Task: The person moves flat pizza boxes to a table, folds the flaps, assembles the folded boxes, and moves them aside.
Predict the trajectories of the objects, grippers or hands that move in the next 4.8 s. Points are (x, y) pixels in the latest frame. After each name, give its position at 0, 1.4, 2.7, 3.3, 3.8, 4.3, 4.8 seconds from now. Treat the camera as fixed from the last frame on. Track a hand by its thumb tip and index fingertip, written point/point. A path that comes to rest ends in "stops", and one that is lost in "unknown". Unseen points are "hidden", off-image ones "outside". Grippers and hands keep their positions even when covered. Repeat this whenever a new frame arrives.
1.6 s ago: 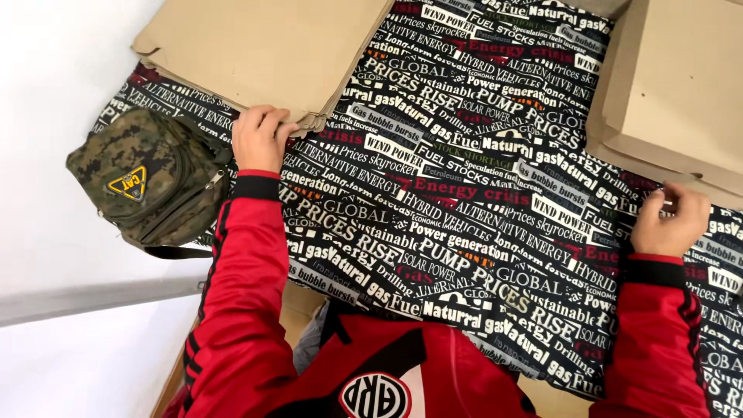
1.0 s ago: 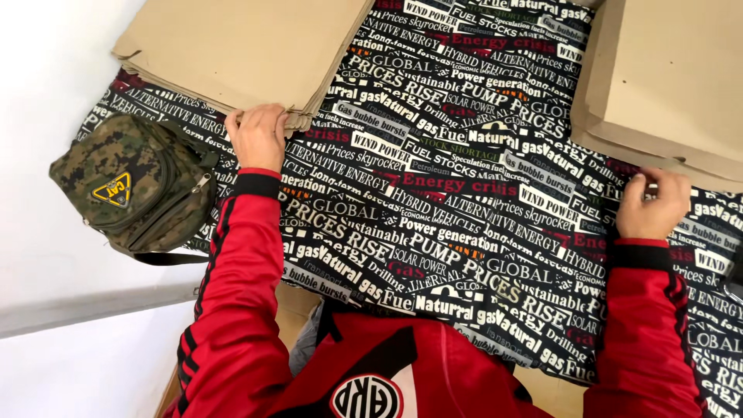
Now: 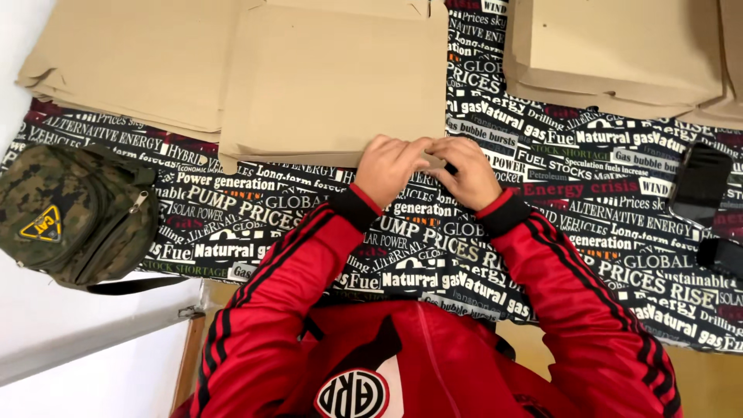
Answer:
brown cardboard pizza box: (337, 72) (383, 78) (383, 75) (363, 87) (373, 118) (333, 109) (393, 86)
left hand: (432, 163)/(430, 140) (308, 175)/(309, 172) (314, 175)/(310, 174) (281, 155)/(280, 137) (288, 158)/(290, 158) (303, 196)/(304, 193) (326, 206)/(330, 194)
right hand: (424, 171)/(432, 162) (389, 163)/(386, 147) (347, 161)/(352, 158) (360, 190)/(361, 194) (426, 212)/(425, 207) (446, 142)/(444, 143) (382, 180)/(381, 175)

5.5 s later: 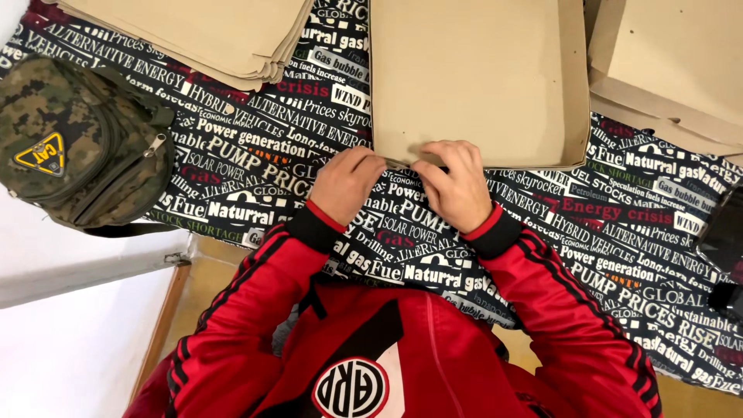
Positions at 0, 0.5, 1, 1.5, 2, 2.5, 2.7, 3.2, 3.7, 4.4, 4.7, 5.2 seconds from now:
brown cardboard pizza box: (478, 70) (477, 71) (486, 73) (443, 94) (444, 84) (435, 96) (436, 96) (436, 98) (442, 101) stops
left hand: (386, 167)/(382, 165) (368, 163)/(364, 162) (388, 162)/(387, 161) (323, 123)/(337, 101) (360, 138)/(364, 138) (421, 198)/(422, 196) (420, 207)/(420, 198) (326, 197)/(310, 168) (335, 193)/(327, 170) (330, 173)/(330, 170) (343, 173)/(341, 172) (321, 174)/(323, 176)
right hand: (416, 168)/(413, 166) (415, 168)/(410, 158) (415, 165)/(405, 157) (441, 217)/(424, 216) (505, 167)/(495, 172) (465, 174)/(467, 160) (422, 186)/(418, 177) (405, 190)/(401, 175) (404, 188)/(402, 176) (404, 189)/(403, 179) (402, 186)/(403, 182) (380, 190)/(388, 185)

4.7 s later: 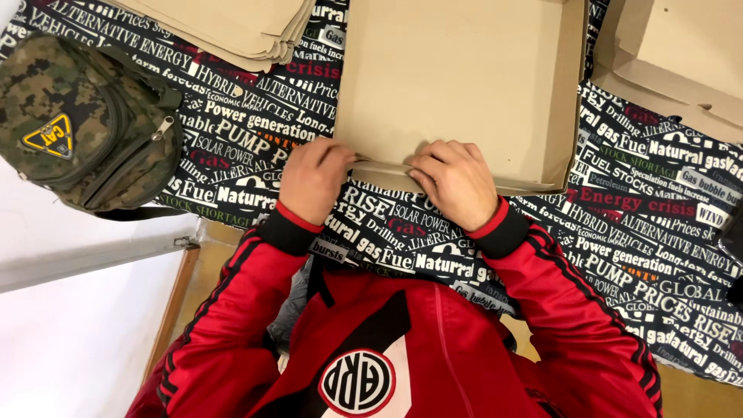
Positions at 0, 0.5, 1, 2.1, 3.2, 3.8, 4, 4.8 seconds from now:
brown cardboard pizza box: (460, 81) (458, 79) (466, 78) (423, 104) (455, 72) stops
left hand: (352, 160)/(350, 158) (330, 160)/(332, 162) (355, 161)/(350, 161) (299, 140)/(305, 120) (345, 149)/(353, 144) (329, 150)/(331, 148) (326, 149)/(330, 148) (348, 149)/(342, 150)
right hand: (413, 174)/(414, 169) (391, 177)/(399, 172) (396, 170)/(404, 168) (416, 238)/(403, 226) (442, 166)/(443, 164) (378, 172)/(386, 162) (376, 163)/(382, 161) (386, 159)/(394, 159)

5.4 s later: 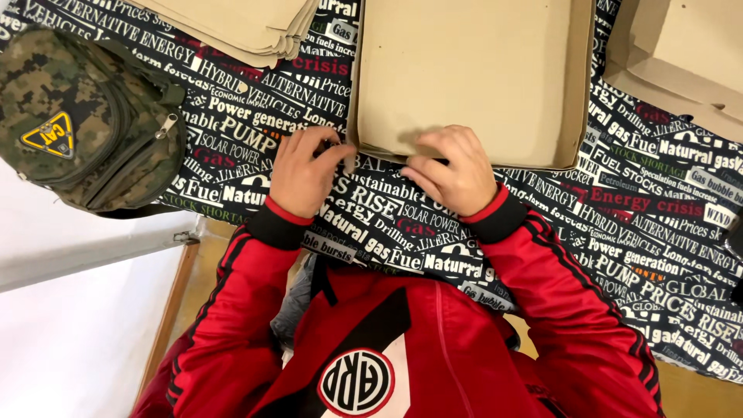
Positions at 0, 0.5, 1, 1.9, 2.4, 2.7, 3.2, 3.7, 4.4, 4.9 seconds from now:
brown cardboard pizza box: (471, 70) (471, 68) (475, 67) (474, 57) (479, 54) (480, 57) (486, 57) (460, 101) (470, 88) (476, 90)
left hand: (340, 147)/(354, 147) (354, 150)/(348, 149) (365, 153)/(363, 149) (358, 151)/(358, 140) (362, 150)/(356, 150) (367, 154)/(367, 144) (379, 165)/(376, 154) (315, 117)/(319, 98) (314, 110)/(328, 100) (312, 114)/(330, 100)
right hand: (399, 165)/(406, 158) (400, 153)/(409, 150) (397, 151)/(406, 152) (377, 135)/(382, 133) (404, 113)/(409, 114) (398, 136)/(403, 134) (398, 162)/(407, 163) (480, 227)/(471, 233) (520, 208)/(507, 209) (530, 202)/(515, 203)

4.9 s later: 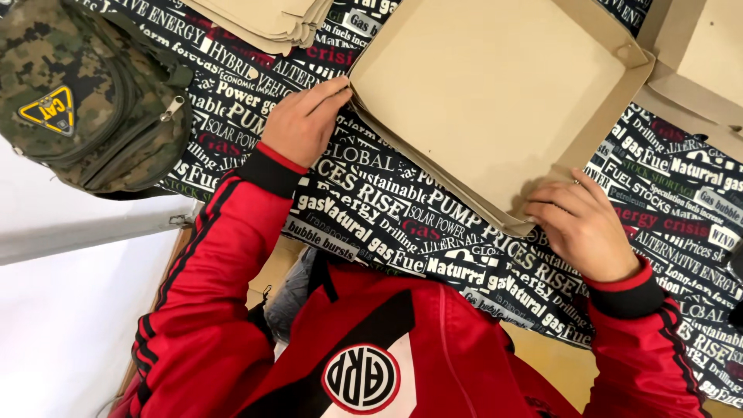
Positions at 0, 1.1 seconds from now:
right hand: (543, 211)/(528, 212) (559, 198)/(556, 198)

